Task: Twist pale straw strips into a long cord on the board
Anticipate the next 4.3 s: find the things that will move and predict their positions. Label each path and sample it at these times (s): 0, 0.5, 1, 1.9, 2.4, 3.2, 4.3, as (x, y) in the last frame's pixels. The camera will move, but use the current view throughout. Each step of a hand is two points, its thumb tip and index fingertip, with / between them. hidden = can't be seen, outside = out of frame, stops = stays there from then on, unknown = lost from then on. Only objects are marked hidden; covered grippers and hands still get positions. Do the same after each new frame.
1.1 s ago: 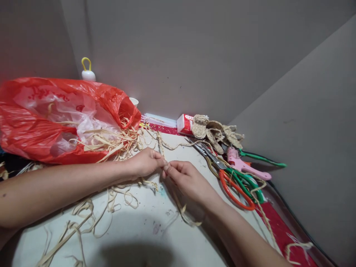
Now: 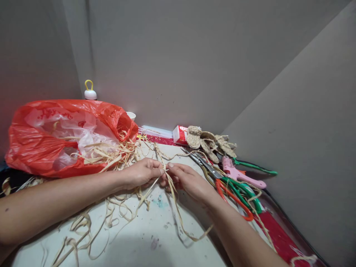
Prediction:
twisted pale straw cord: (163, 164) (160, 167) (161, 168) (166, 168) (170, 164) (165, 169) (170, 164)
loose pale straw strip: hidden hidden hidden hidden hidden (156, 133) (147, 122)
left hand: (170, 172)/(164, 179) (162, 178)/(157, 185) (162, 184)/(163, 186) (150, 159)/(139, 161) (135, 134)/(128, 139) (161, 131)/(156, 136) (142, 125)/(142, 127)
right hand: (168, 163)/(166, 174) (161, 175)/(170, 187) (159, 175)/(171, 186) (170, 177)/(171, 181) (178, 172)/(180, 175) (169, 178)/(174, 176) (175, 172)/(177, 174)

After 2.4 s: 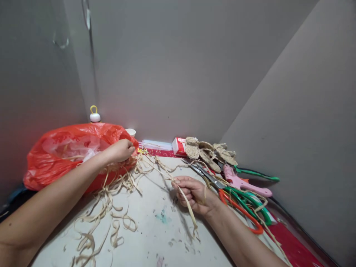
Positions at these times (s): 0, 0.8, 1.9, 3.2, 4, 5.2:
twisted pale straw cord: (170, 177) (165, 182) (169, 177) (173, 178) (173, 177) (166, 185)
loose pale straw strip: hidden (152, 150) (145, 139) (145, 207) (170, 194) (165, 191)
left hand: (136, 151)/(130, 156) (156, 148)/(152, 152) (141, 142)/(142, 144) (143, 204)/(143, 202) (165, 206)/(164, 211) (169, 189)/(164, 191)
right hand: (177, 185)/(179, 187) (169, 191)/(174, 189) (174, 185)/(178, 187) (176, 185)/(180, 187) (176, 184)/(178, 188) (170, 195)/(168, 200)

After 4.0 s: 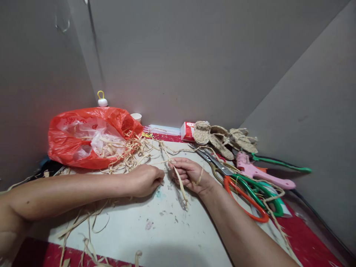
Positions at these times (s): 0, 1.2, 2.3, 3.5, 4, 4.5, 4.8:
twisted pale straw cord: (169, 158) (161, 165) (161, 164) (160, 164) (160, 162) (158, 165) (159, 166)
loose pale straw strip: (165, 174) (159, 170) hidden hidden hidden hidden hidden
left hand: (160, 183)/(158, 187) (163, 168)/(158, 170) (162, 170)/(157, 171) (162, 168)/(159, 172) (164, 167)/(158, 167) (162, 171)/(156, 174) (163, 173)/(158, 177)
right hand: (171, 164)/(173, 168) (163, 173)/(161, 177) (163, 171)/(166, 176) (161, 171)/(161, 177) (160, 170)/(166, 176) (157, 175)/(165, 180) (162, 176)/(170, 185)

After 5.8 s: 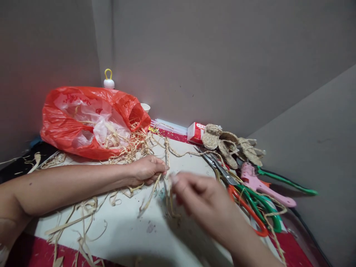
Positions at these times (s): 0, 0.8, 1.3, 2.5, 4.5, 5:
left hand: (172, 168)/(164, 173) (171, 168)/(168, 176) (165, 175)/(164, 182) (164, 169)/(163, 177) (172, 172)/(165, 177) (169, 177)/(164, 182)
right hand: (170, 183)/(175, 200) (168, 168)/(174, 177) (162, 168)/(169, 182) (165, 170)/(166, 177) unknown

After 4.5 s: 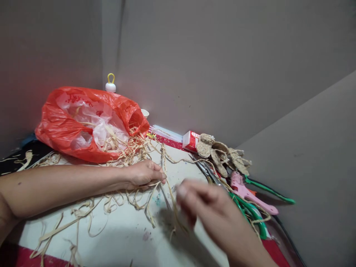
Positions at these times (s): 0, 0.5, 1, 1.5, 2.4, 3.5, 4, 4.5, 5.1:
left hand: (171, 178)/(164, 182) (168, 183)/(162, 188) (163, 183)/(159, 190) (163, 190)/(167, 189) (162, 177)/(160, 186) (171, 178)/(163, 183) (172, 181)/(163, 186) (170, 183)/(165, 191) (164, 186)/(165, 190)

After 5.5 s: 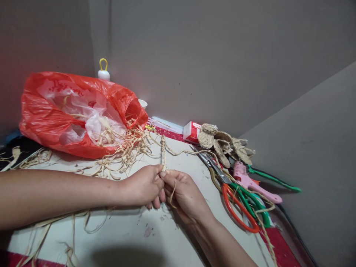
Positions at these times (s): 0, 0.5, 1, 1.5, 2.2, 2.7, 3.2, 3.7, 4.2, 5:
left hand: (166, 183)/(167, 183) (168, 174)/(154, 178) (166, 149)/(163, 151) (169, 176)/(166, 186) (170, 179)/(165, 187) (172, 174)/(162, 178) (176, 174)/(166, 180) (175, 175)/(165, 182) (176, 180)/(167, 189) (169, 180)/(162, 186)
right hand: (160, 169)/(163, 192) (171, 174)/(173, 185) (173, 176)/(173, 184) (170, 180)/(169, 189) (169, 179)/(169, 191) (165, 189)/(161, 195) (166, 217)/(179, 234) (179, 162)/(186, 176) (163, 166)/(165, 182) (166, 175)/(173, 187)

